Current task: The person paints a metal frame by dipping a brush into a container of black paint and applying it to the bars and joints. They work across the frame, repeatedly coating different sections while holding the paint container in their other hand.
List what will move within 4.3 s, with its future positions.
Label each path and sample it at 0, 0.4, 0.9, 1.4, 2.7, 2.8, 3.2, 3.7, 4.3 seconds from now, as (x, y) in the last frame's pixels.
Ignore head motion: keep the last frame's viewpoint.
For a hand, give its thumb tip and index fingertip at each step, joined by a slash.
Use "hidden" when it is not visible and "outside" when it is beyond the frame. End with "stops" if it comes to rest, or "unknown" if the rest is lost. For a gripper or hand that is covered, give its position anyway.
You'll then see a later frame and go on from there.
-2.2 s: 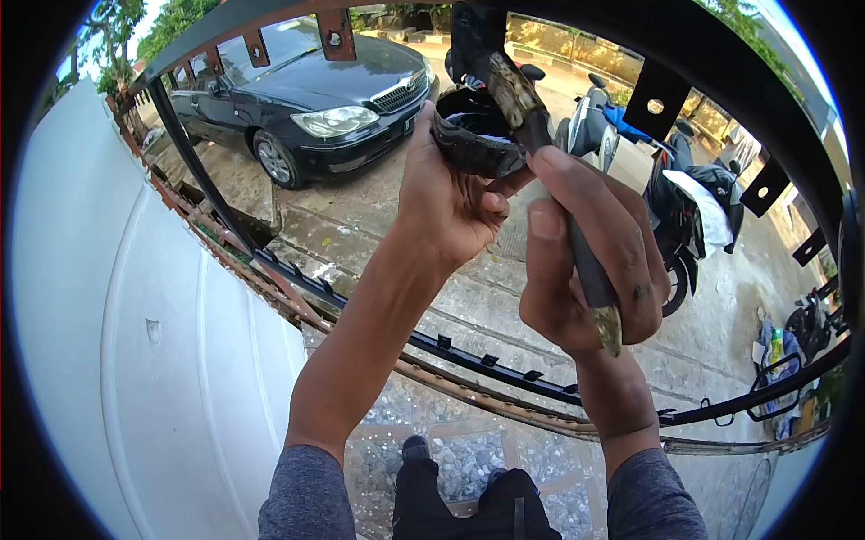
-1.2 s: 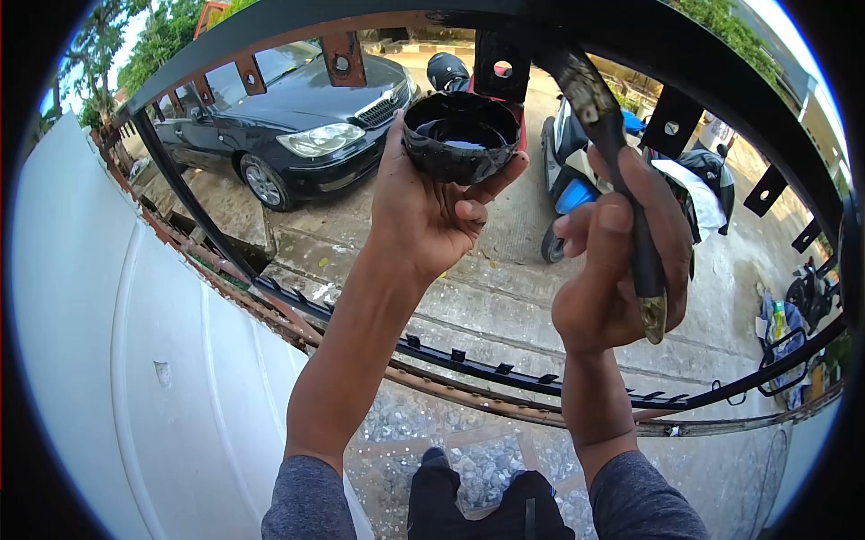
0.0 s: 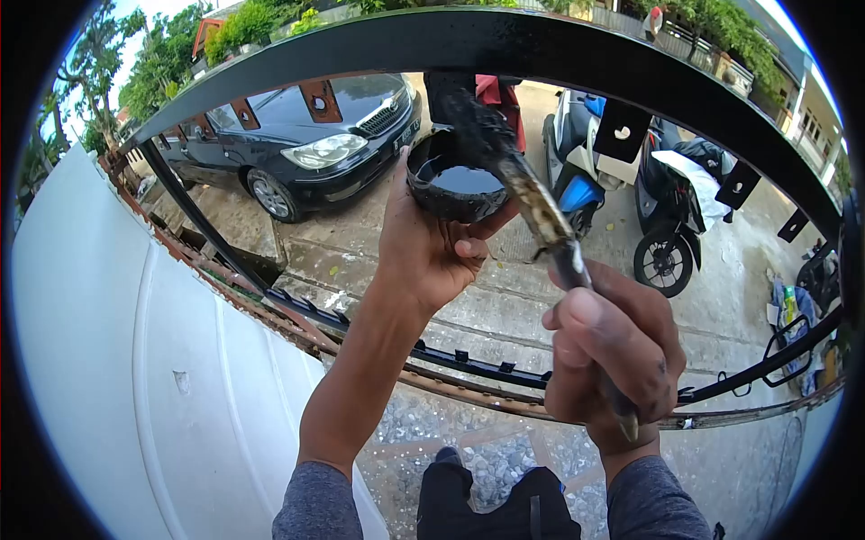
paintbrush with dark handle: (561, 250) (795, 309) (840, 316) hidden hidden hidden hidden hidden (835, 335)
small black paint container: (456, 178) (504, 202) (571, 227) (545, 284) (755, 386) (768, 390) (809, 383) (824, 369) (823, 374)
left hand: (416, 155)/(483, 157) (471, 177)/(537, 189) (557, 204)/(600, 216) (532, 257)/(573, 261) (762, 366)/(754, 360) (775, 372)/(768, 365) (814, 370)/(805, 363) (825, 350)/(822, 353) (826, 362)/(819, 356)
right hand: (555, 314)/(568, 276) (774, 367)/(794, 324) (818, 360)/(838, 333) unknown

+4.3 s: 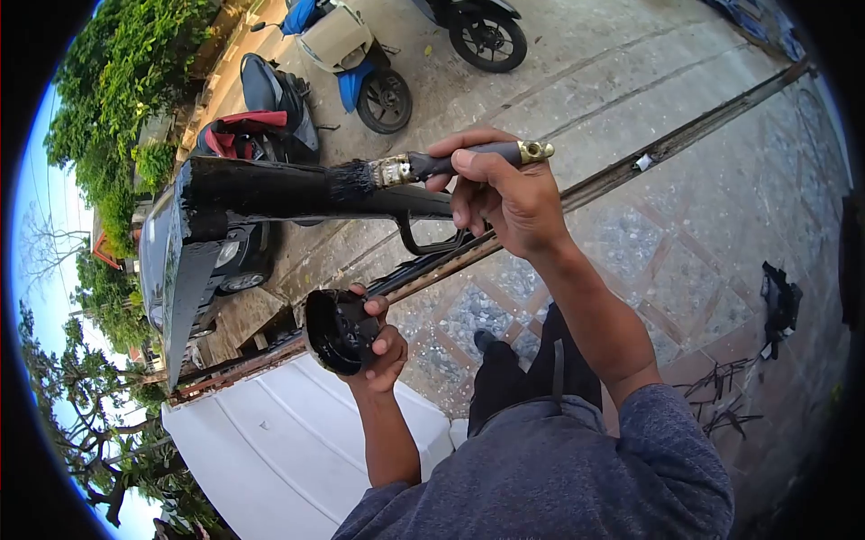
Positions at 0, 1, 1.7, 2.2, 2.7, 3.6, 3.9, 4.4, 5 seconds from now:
paintbrush with dark handle: (430, 166) (504, 222) (500, 249) (539, 232) (513, 231) (530, 223) (530, 210) (514, 223) (524, 222)
small black paint container: (342, 331) (335, 351) (361, 330) (375, 322) (391, 305) (413, 298) (425, 293) (431, 290) (420, 302)
left hand: (318, 325)/(351, 283) (324, 348)/(347, 314) (352, 326)/(375, 294) (368, 318)/(386, 290) (382, 293)/(402, 276) (401, 286)/(424, 272) (416, 285)/(434, 270) (423, 282)/(442, 268) (408, 289)/(432, 276)
right hand: (462, 154)/(439, 149) (510, 222)/(502, 219) (505, 254)/(504, 247) (540, 239)/(535, 229) (509, 238)/(502, 229) (522, 231)/(517, 221) (538, 213)/(529, 206) (526, 227)/(515, 219) (533, 228)/(523, 219)

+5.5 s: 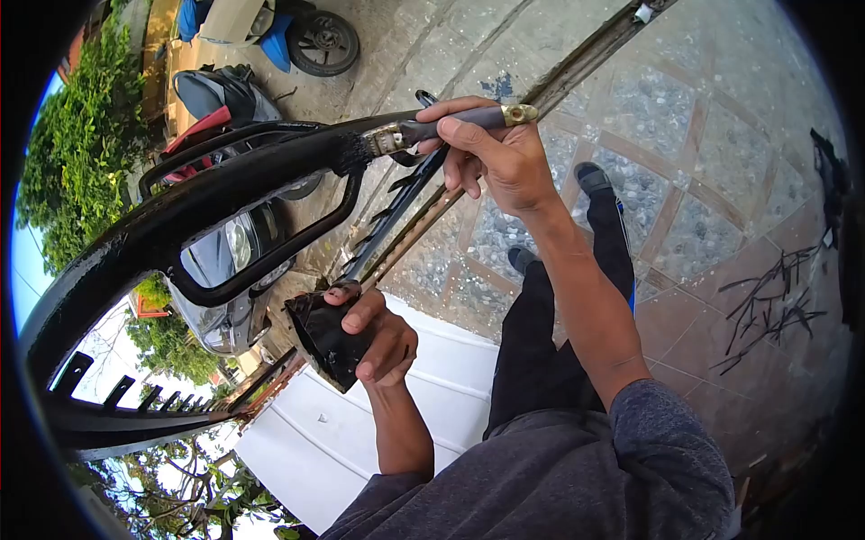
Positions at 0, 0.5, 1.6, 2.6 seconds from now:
paintbrush with dark handle: (426, 131) (477, 193) (405, 247) (394, 222)
small black paint container: (327, 336) (342, 349) (350, 321) (350, 322)
left hand: (320, 320)/(328, 294) (334, 337)/(348, 310) (339, 317)/(352, 292) (340, 317)/(351, 297)
right hand: (450, 122)/(428, 117) (491, 206)/(479, 195) (411, 248)/(391, 247) (409, 224)/(379, 223)

